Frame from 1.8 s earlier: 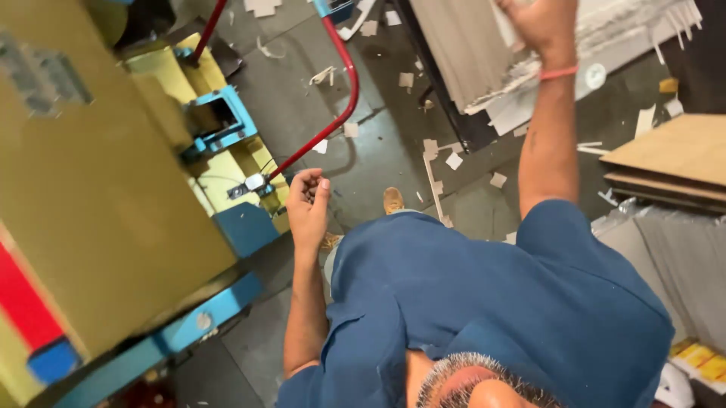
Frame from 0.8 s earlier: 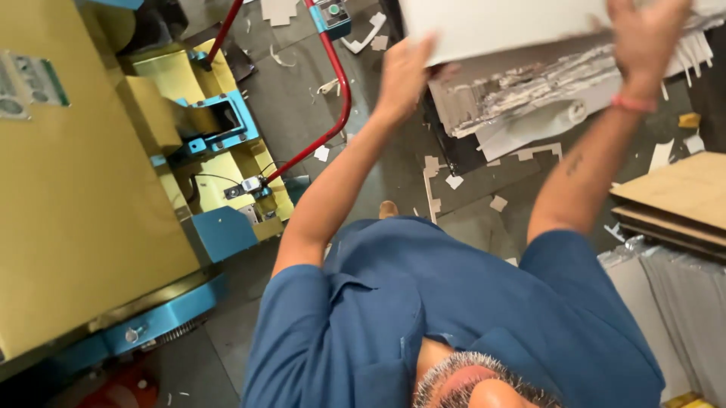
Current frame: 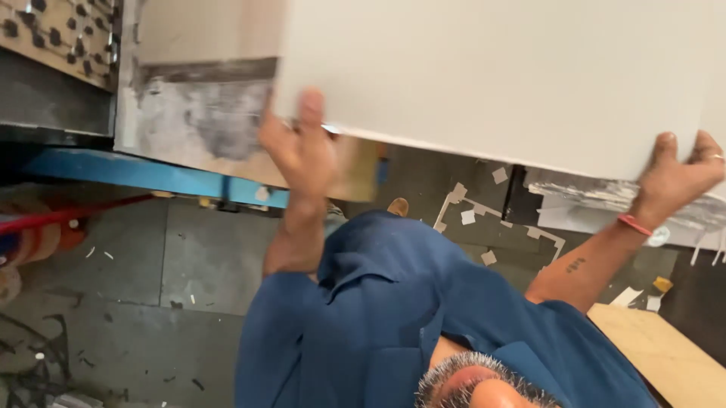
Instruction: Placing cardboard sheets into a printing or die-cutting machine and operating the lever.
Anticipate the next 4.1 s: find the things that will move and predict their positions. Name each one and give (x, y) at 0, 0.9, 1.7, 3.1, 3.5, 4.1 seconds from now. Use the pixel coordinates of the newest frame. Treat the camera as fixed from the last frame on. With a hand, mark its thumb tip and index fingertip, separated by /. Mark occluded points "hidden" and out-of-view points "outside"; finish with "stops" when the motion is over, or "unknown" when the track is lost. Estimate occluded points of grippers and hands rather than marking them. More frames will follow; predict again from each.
white cardboard sheet: (493, 70) (368, 38) hidden hidden hidden outside
white cardboard sheet: hidden (594, 193) (594, 193) (647, 127) (678, 140) hidden
left hand: (319, 93)/(321, 78) (207, 69)/(200, 78) (410, 162)/(403, 124) (638, 145)/(600, 135) (639, 134)/(639, 117) unknown
right hand: (660, 141)/(697, 138) (450, 88)/(475, 72) (462, 99)/(483, 58) (599, 95)/(613, 102) unknown

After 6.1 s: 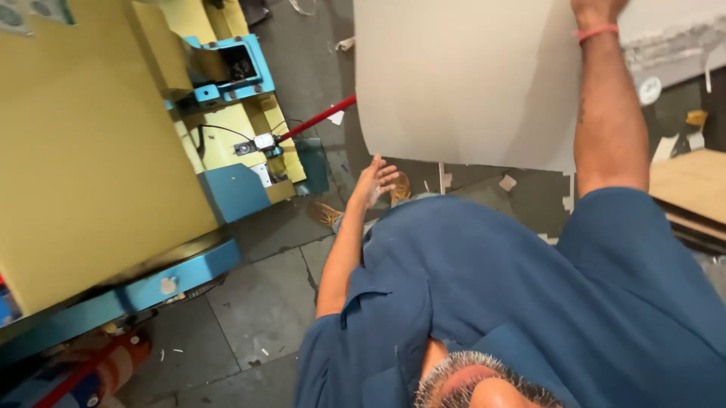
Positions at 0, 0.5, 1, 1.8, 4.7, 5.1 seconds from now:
white cardboard sheet: hidden hidden (529, 79) (299, 134) hidden hidden
white cardboard sheet: hidden hidden hidden hidden (513, 39) (437, 73)
left hand: (374, 155)/(384, 159) (347, 141)/(365, 140) (341, 82)/(349, 85) (116, 222)/(125, 207) (401, 66)/(414, 66) (259, 128)/(246, 107)

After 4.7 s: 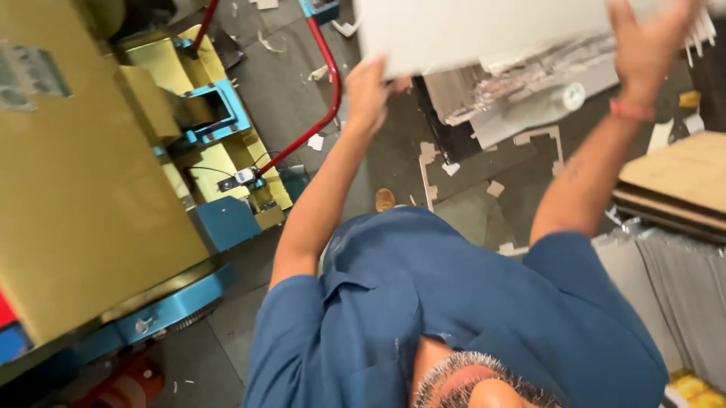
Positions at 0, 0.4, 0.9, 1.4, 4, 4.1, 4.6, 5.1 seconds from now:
white cardboard sheet: (488, 28) (416, 61) (255, 92) (194, 115) hidden hidden hidden hidden
white cardboard sheet: hidden hidden (449, 79) (449, 79) (481, 48) (482, 65) (283, 124) (171, 141)
left hand: (384, 60)/(396, 60) (249, 120)/(236, 101) (97, 208)/(124, 204) (115, 193)/(114, 202) (375, 63)/(389, 66) (321, 112)/(330, 109) (123, 241)/(139, 226) (96, 208)/(98, 218)
right hand: (628, 34)/(695, 5) (591, 85)/(610, 60) (437, 78)/(451, 61) (305, 105)/(309, 84) unknown

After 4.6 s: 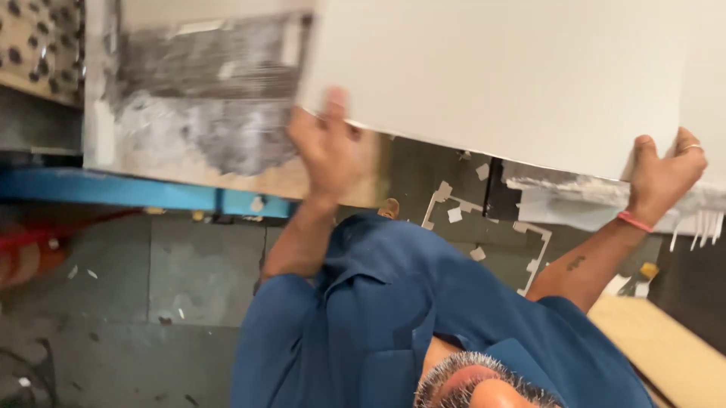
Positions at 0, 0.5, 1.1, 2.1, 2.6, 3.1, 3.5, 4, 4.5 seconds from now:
white cardboard sheet: (499, 74) (320, 35) (267, 37) hidden hidden hidden hidden hidden hidden
white cardboard sheet: (707, 85) (707, 85) (707, 85) (633, 139) (632, 132) (631, 123) (604, 103) (448, 52) (320, 39)
left hand: (345, 88)/(349, 84) (190, 55)/(182, 66) (166, 78)/(151, 80) (441, 160)/(441, 155) (634, 142)/(634, 137) (509, 96)/(515, 96) (480, 61)/(480, 41) (250, 60)/(255, 52) (194, 66)/(185, 74)
right hand: (644, 154)/(679, 136) (440, 82)/(458, 63) (406, 61)/(413, 31) (617, 108)/(621, 137) unknown

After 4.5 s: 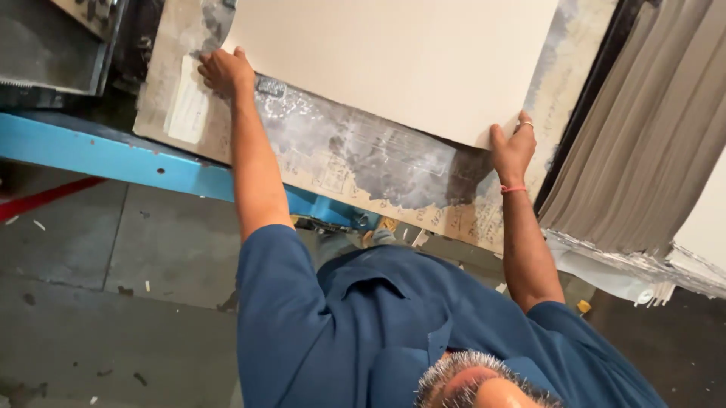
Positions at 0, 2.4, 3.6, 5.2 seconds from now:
white cardboard sheet: (703, 227) (713, 227) (419, 53) hidden
white cardboard sheet: hidden hidden (687, 211) (659, 217)
left hand: (237, 51)/(224, 57) (567, 163)/(567, 166) (241, 41)/(234, 50) (509, 222)/(506, 216)
right hand: (494, 126)/(522, 111) outside (509, 144)/(539, 129) (649, 193)/(644, 203)

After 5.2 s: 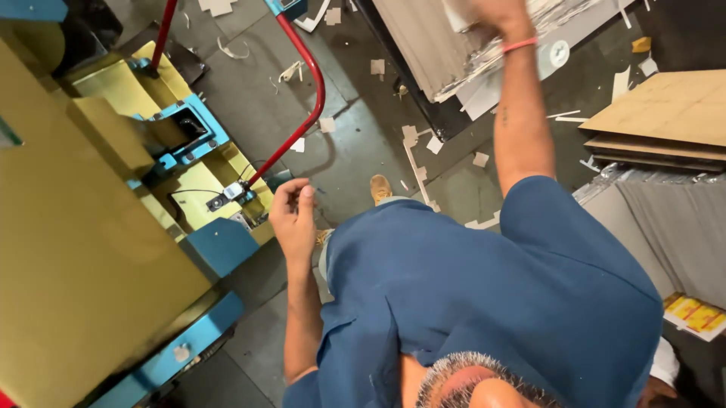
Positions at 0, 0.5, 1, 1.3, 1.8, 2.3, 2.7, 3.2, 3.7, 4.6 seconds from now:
white cardboard sheet: (463, 14) (445, 9) (424, 3) (383, 37) (173, 150) (117, 177) (101, 182) outside stops
white cardboard sheet: hidden hidden hidden (353, 84) (353, 84) (353, 84) (353, 84) (353, 84) (441, 28) outside
left hand: (309, 188)/(307, 183) (433, 45)/(431, 37) (316, 63)/(326, 56) (231, 150)/(235, 139) (63, 290)/(92, 268) (85, 248)/(85, 258) (74, 268)/(75, 276) outside/(121, 406) (262, 243)/(259, 239) (441, 0)/(455, 9)

